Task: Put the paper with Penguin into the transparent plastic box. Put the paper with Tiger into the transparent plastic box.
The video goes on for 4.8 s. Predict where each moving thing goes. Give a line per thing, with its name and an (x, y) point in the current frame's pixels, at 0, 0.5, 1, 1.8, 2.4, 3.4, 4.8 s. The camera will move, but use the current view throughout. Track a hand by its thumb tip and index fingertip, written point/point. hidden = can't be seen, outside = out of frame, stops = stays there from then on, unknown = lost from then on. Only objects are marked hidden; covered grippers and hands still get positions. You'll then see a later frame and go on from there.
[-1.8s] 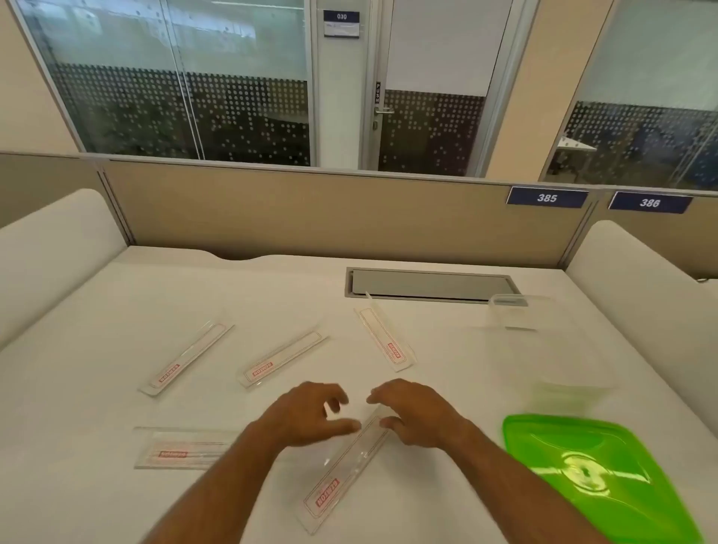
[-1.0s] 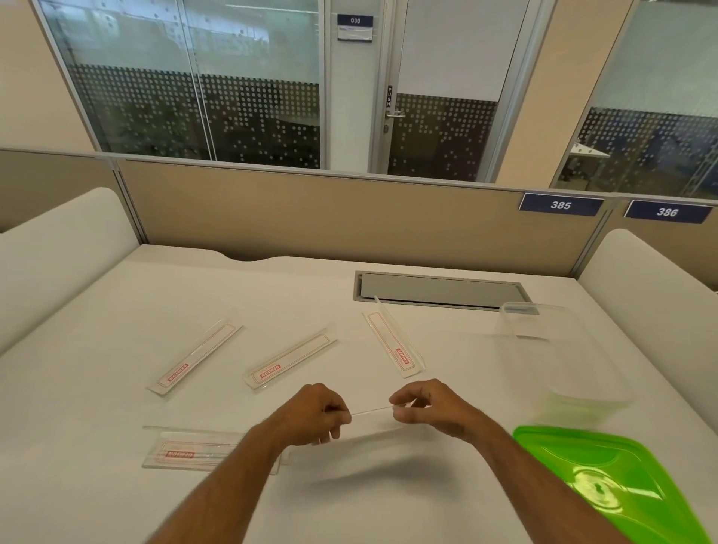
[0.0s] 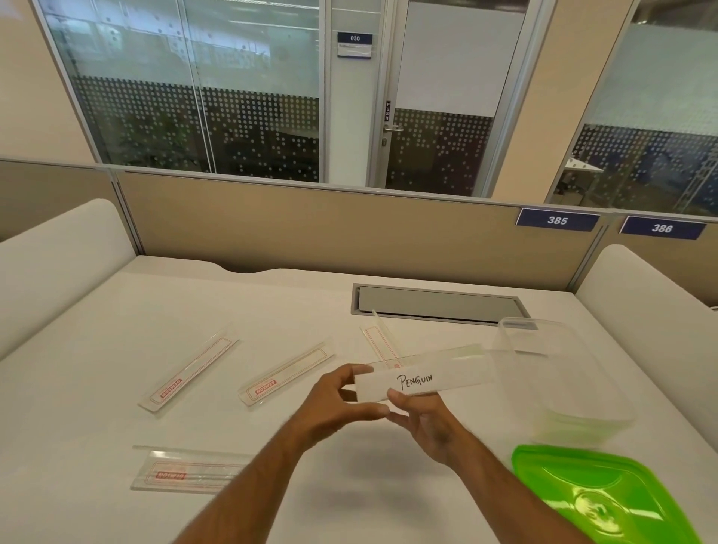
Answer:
clear name holder with Penguin paper: (424, 376) (401, 370) (413, 385) (557, 338) (555, 379) (549, 376) (545, 368)
clear name holder with Tiger paper: (380, 341) (380, 341) (380, 341) (380, 341) (380, 341) (380, 341) (400, 361)
left hand: (390, 407)/(375, 373) (361, 404)/(352, 368) (372, 409)/(367, 372) (380, 389)/(349, 350) (387, 388)/(360, 353) (387, 387)/(361, 350) (387, 350)/(390, 349)
right hand: (384, 394)/(383, 367) (428, 381)/(433, 353) (436, 408)/(424, 365) (536, 352)/(571, 344) (535, 395)/(568, 389) (533, 367)/(565, 380) (420, 360)/(418, 348)

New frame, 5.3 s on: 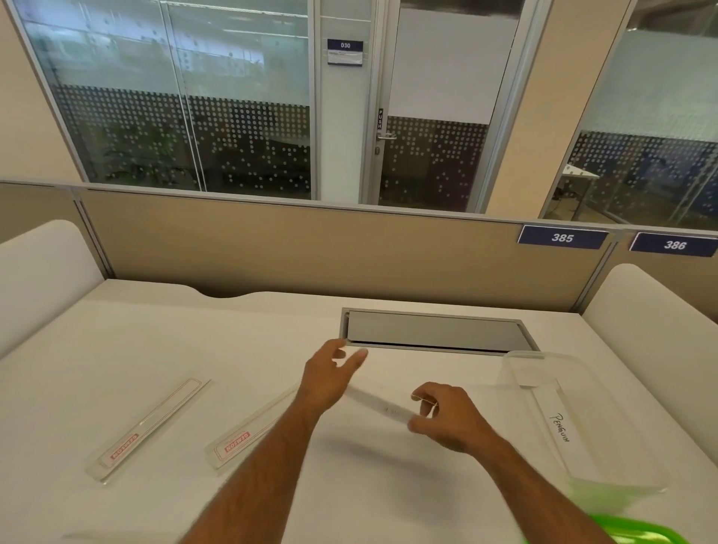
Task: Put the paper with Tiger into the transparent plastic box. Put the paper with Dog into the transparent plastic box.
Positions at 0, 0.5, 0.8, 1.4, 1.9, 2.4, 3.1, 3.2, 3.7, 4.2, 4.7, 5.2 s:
clear name holder with Tiger paper: (387, 405) (443, 387) (444, 392) (416, 398) (422, 421) (446, 406) (572, 417) (565, 418) (545, 438) (543, 442) (526, 436) (526, 436)
left hand: (361, 348)/(347, 344) (406, 383)/(399, 387) (398, 408)/(388, 386) (369, 401)/(366, 386) (375, 411)/(373, 396) (400, 398)/(373, 367) (399, 456)/(362, 399) (398, 455)/(362, 397) (397, 449)/(363, 393) (398, 449)/(362, 393) (392, 441)/(359, 385) (330, 421)/(299, 366)
right hand: (406, 422)/(411, 398) (405, 397)/(401, 386) (419, 394)/(414, 386) (454, 397)/(460, 379) (426, 452)/(425, 406) (429, 418)/(442, 381) (538, 410)/(586, 410) (529, 414)/(573, 410) (521, 434)/(544, 432) (520, 432)/(549, 428) (501, 359)/(520, 348) (374, 410)/(396, 356)

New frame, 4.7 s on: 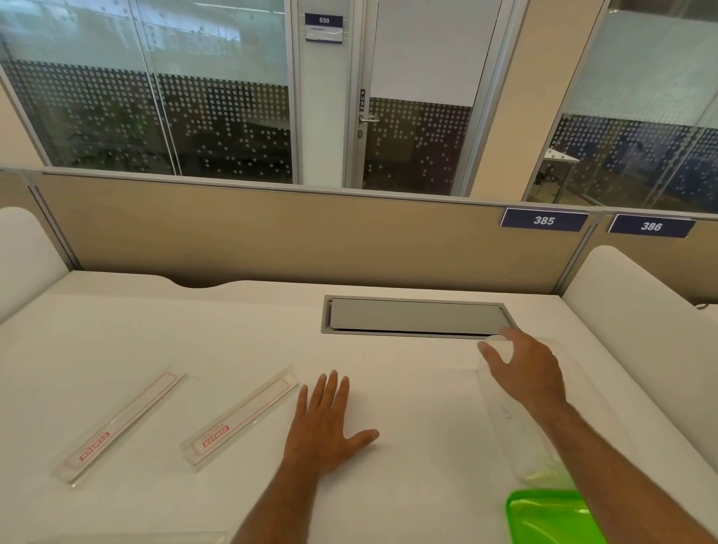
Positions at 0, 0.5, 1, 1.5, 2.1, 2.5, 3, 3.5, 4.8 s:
clear name holder with Dog paper: (241, 417) (241, 417) (241, 417) (239, 416) (272, 411) (301, 425) (338, 399) (353, 399) (538, 363)
left hand: (375, 428)/(341, 373) (311, 412)/(278, 357) (232, 417)/(217, 383) (217, 412)/(223, 416) (235, 404)/(253, 400) (258, 383)/(272, 404) (302, 398)/(302, 393) (320, 426)/(309, 395) (377, 447)/(343, 394)
right hand: (483, 343)/(502, 331) (356, 399)/(379, 343) (288, 395)/(288, 358) (274, 385)/(263, 387) (303, 430)/(289, 378) (337, 430)/(331, 390) (375, 396)/(374, 375) (384, 405)/(384, 380) (514, 373)/(554, 369)

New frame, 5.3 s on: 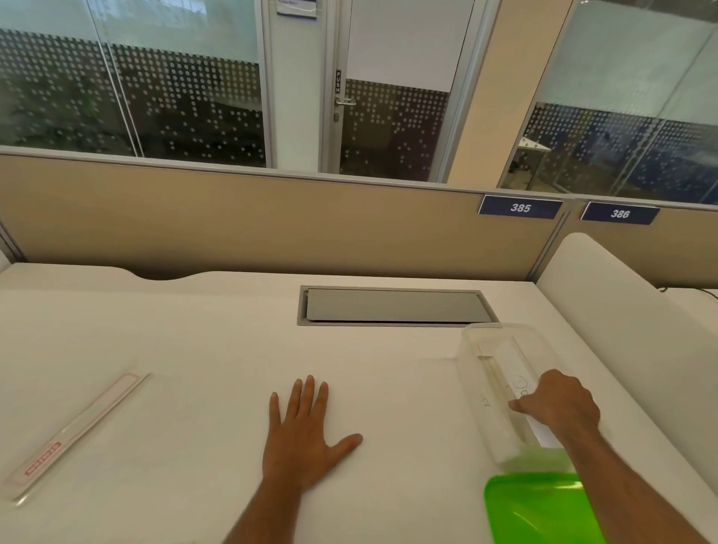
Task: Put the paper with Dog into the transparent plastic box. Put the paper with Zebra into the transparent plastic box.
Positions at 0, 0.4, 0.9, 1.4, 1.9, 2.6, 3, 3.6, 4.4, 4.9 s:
left hand: (357, 432)/(320, 380) (357, 429)/(321, 378) (356, 430)/(321, 378) (355, 429)/(319, 377) (342, 415)/(303, 352) (239, 453)/(194, 383) (146, 490)/(131, 438) outside (218, 490)/(211, 509) (232, 465)/(236, 472)
right hand: (507, 406)/(541, 398) (506, 413)/(537, 404) (506, 412)/(535, 404) (509, 382)/(534, 387) (406, 351)/(436, 312) (265, 438)/(298, 370) (160, 518)/(191, 429) (167, 531)/(171, 522) (247, 537)/(255, 481) (291, 503)/(296, 490)

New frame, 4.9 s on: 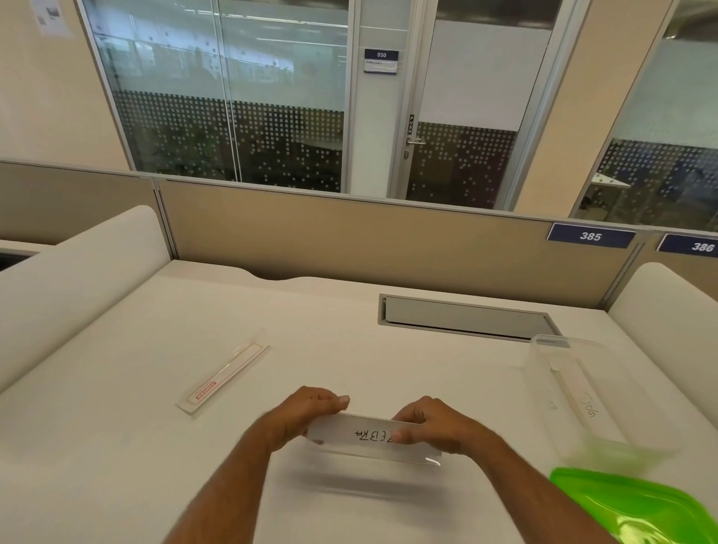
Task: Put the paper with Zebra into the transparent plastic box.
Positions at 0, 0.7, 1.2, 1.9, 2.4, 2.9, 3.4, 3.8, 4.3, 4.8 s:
clear name holder with Zebra paper: (374, 437) (435, 381) (430, 382) (414, 392) (435, 405) (499, 362) (589, 374) (570, 394) (554, 400) (553, 401)
left hand: (350, 400)/(344, 415) (400, 397)/(387, 376) (392, 418)/(383, 380) (371, 416)/(369, 381) (388, 425)/(387, 391) (409, 401)/(384, 357) (409, 410)/(376, 370) stops
right hand: (390, 437)/(390, 436) (398, 396)/(396, 384) (430, 379)/(437, 364) (446, 406)/(450, 381) (429, 433)/(422, 396) (480, 366)/(503, 348) (561, 369)/(603, 379) (545, 391)/(580, 393) (540, 398)/(570, 402) (540, 401)/(569, 401)

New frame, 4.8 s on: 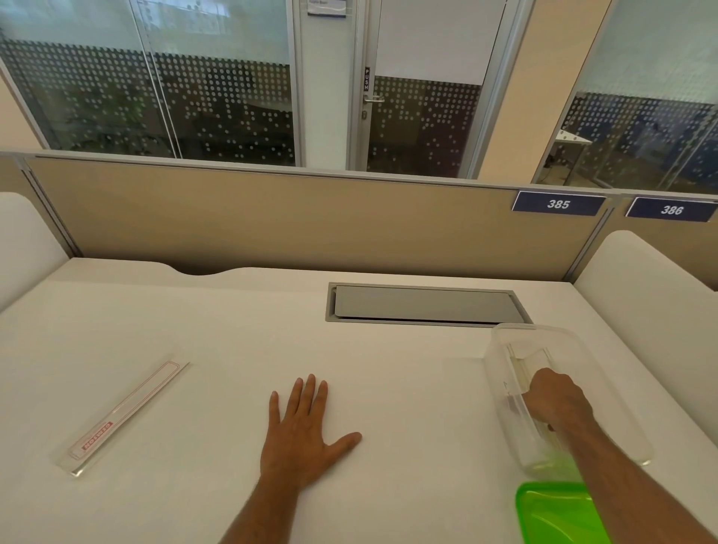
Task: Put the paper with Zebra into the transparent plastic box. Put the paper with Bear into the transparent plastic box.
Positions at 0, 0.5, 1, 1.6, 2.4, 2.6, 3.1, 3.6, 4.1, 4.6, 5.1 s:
clear name holder with Bear paper: (125, 415) (125, 415) (125, 415) (125, 415) (125, 415) (132, 396) (162, 401) (218, 411) (272, 422) (318, 405) (357, 417)
left hand: (355, 431)/(319, 379) (354, 429)/(315, 374) (328, 411)/(290, 353) (221, 418)/(175, 368) (116, 402)/(106, 387) (108, 402)/(110, 400) (133, 397)/(144, 394) (195, 403)/(199, 404) (234, 379)/(243, 420) (280, 410)/(281, 405) (319, 409)/(317, 404)
right hand: (505, 404)/(536, 399) (507, 347)/(526, 335) (386, 376)/(412, 325) (272, 398)/(293, 339) (154, 376)/(147, 349) (151, 377)/(147, 365) (180, 384)/(176, 370) (247, 415)/(240, 378) (306, 408)/(309, 388) (351, 395)/(358, 387) (361, 449)/(362, 407)

